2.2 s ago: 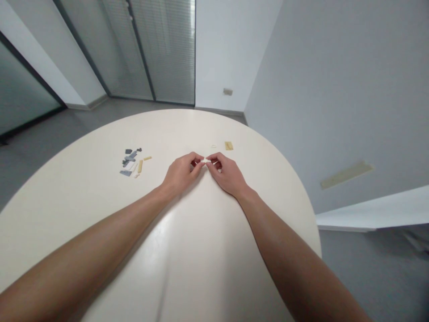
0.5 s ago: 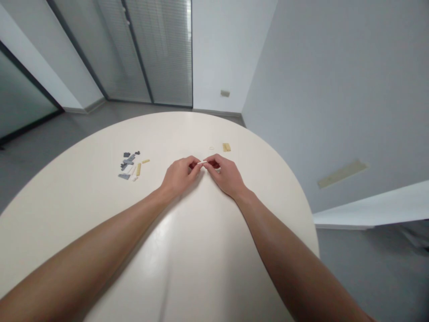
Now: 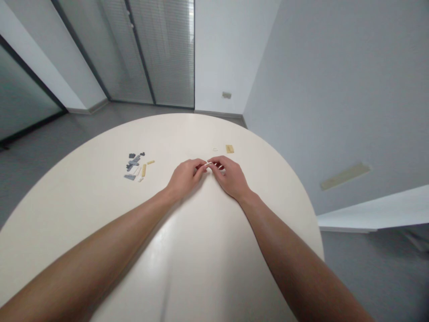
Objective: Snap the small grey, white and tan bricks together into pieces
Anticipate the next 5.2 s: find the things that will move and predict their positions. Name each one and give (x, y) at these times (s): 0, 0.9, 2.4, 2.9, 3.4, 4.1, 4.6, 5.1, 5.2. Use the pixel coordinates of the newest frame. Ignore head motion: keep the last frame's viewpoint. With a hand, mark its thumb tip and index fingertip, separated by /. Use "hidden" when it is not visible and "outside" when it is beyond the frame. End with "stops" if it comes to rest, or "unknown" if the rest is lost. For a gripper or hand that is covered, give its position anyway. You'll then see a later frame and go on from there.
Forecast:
long tan brick: (143, 170) (143, 170) (143, 170) (143, 170) (143, 170) hidden hidden (202, 170) (200, 169)
left hand: (206, 166)/(209, 168) (204, 166)/(207, 166) (201, 166)/(203, 167) (201, 167)/(202, 167) (187, 166)/(180, 155) (195, 177)/(182, 160) (201, 186)/(209, 162) (198, 173)/(201, 173) (198, 171)/(199, 172)
right hand: (210, 166)/(207, 163) (211, 165)/(207, 164) (209, 161)/(208, 151) (208, 160)/(211, 148) (209, 163)/(205, 160) (212, 176)/(208, 169) (209, 174)/(205, 173) (207, 169)/(205, 168) (207, 169)/(205, 169)

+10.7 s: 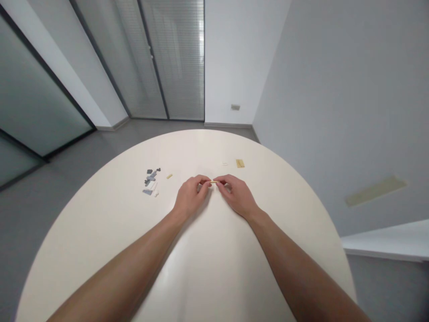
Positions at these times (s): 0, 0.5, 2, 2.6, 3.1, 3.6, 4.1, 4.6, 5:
long tan brick: (213, 181) (213, 181) (214, 185) (218, 178) (240, 171) (242, 166) (241, 163) (238, 165) (238, 165)
right hand: (217, 184)/(213, 183) (217, 184)/(213, 183) (217, 188)/(214, 187) (224, 183)/(221, 179) (243, 176)/(242, 173) (245, 171)/(245, 170) (244, 166)/(243, 166) stops

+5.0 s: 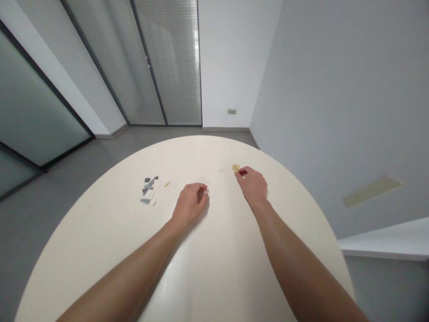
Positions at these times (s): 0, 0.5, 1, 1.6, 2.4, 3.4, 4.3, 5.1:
left hand: (205, 194)/(207, 189) (205, 194)/(207, 190) (205, 193)/(207, 187) (181, 187)/(165, 177) (181, 195)/(183, 188) (204, 191)/(207, 190) stops
right hand: (238, 173)/(239, 173) (237, 174)/(239, 172) (223, 179)/(228, 182) (223, 180)/(228, 180) (224, 180)/(228, 179) (209, 192)/(210, 192) (209, 192)/(211, 188) (213, 190)/(212, 187)

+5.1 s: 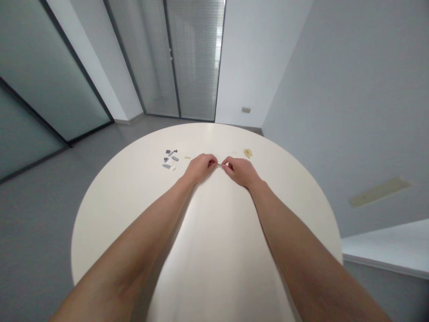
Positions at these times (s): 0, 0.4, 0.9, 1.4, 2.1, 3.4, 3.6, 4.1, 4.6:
small grey brick: (219, 165) (221, 163) (222, 161) (221, 162) (221, 161) (217, 163) (217, 162) (219, 153) (219, 154)
right hand: (224, 166)/(223, 165) (223, 166)/(222, 164) (224, 163)/(223, 162) (223, 163)/(222, 163) (224, 163)/(221, 163) (221, 165)/(219, 167) (220, 165)/(219, 167) (220, 164)/(218, 153) (219, 166)/(215, 159)

